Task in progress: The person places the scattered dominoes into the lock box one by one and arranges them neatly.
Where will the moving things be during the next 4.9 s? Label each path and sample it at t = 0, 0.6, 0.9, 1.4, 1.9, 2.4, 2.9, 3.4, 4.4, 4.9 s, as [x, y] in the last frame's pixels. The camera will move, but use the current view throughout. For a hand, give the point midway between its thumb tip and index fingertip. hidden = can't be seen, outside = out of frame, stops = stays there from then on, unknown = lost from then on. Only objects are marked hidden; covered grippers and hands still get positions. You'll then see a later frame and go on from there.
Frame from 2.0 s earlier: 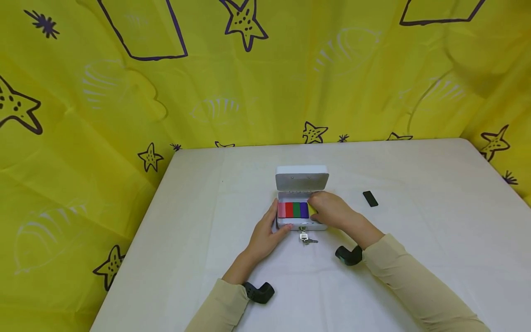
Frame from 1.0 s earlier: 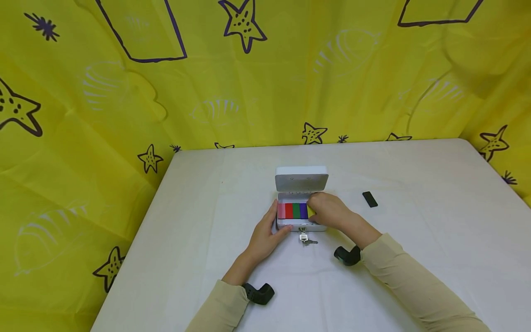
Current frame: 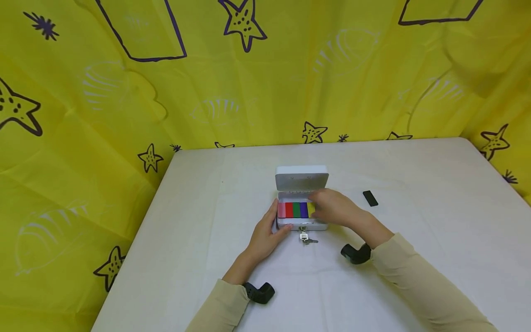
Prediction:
right hand: [314, 211] [324, 206] [331, 205] [341, 202] [353, 201] [362, 200] [368, 200] [373, 200] stops

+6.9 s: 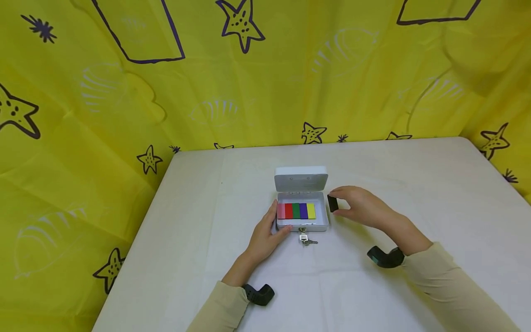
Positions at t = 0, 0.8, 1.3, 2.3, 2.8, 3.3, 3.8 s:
black domino: [333, 203] [320, 209] stops
right hand: [337, 206] [324, 211] [323, 212] [323, 217] [323, 216] [324, 215] [320, 212]

